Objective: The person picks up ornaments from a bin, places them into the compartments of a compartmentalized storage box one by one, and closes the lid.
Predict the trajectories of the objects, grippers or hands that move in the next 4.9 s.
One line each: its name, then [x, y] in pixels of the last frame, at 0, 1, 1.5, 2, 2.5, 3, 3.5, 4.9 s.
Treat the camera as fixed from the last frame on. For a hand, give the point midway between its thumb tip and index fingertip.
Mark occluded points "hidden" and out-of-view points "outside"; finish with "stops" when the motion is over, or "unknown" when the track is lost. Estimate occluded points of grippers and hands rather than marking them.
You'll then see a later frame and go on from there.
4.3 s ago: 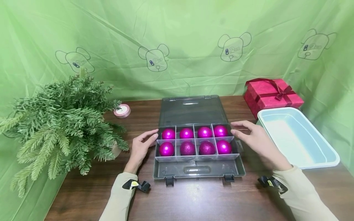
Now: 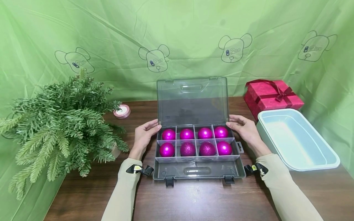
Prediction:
right hand: [228, 120] [229, 120] [229, 120] [229, 120] [229, 120] [230, 120] [231, 120] [236, 126]

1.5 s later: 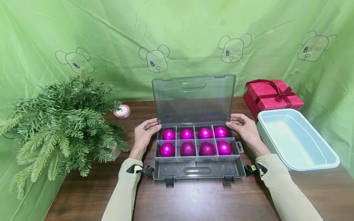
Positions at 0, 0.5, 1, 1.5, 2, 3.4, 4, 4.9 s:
left hand: [157, 123] [157, 123] [157, 124] [157, 124] [157, 125] [154, 129] [155, 129] [155, 135]
right hand: [229, 120] [229, 120] [229, 120] [229, 120] [231, 120] [236, 125] [235, 127] [236, 133]

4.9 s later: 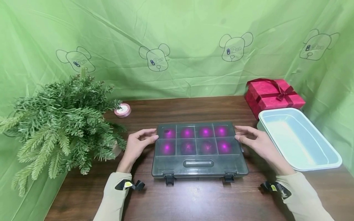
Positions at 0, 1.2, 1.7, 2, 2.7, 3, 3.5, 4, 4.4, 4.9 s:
shiny magenta ball ornament: [225, 147] [222, 137] [220, 128] [218, 123] [216, 116] [215, 113] [214, 110] stops
gray compartment storage box with hinged lid: [199, 149] [197, 139] [195, 131] [194, 125] [193, 118] [193, 116] [193, 112] stops
left hand: [155, 134] [157, 128] [158, 121] [158, 116] [158, 108] [158, 106] [159, 103] stops
right hand: [236, 132] [231, 126] [229, 117] [227, 113] [225, 106] [224, 103] [223, 100] [223, 99] [223, 98] [226, 98]

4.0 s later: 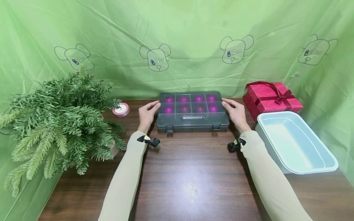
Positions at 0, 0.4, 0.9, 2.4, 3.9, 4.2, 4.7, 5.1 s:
left hand: [158, 102] [158, 102] [156, 104] [157, 122] [164, 129] [164, 129] [165, 128] [165, 126]
right hand: [222, 100] [222, 100] [225, 99] [228, 118] stops

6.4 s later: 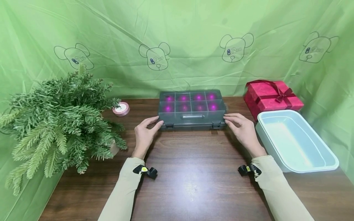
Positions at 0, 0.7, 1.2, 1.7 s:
right hand: [225, 120] [220, 125] stops

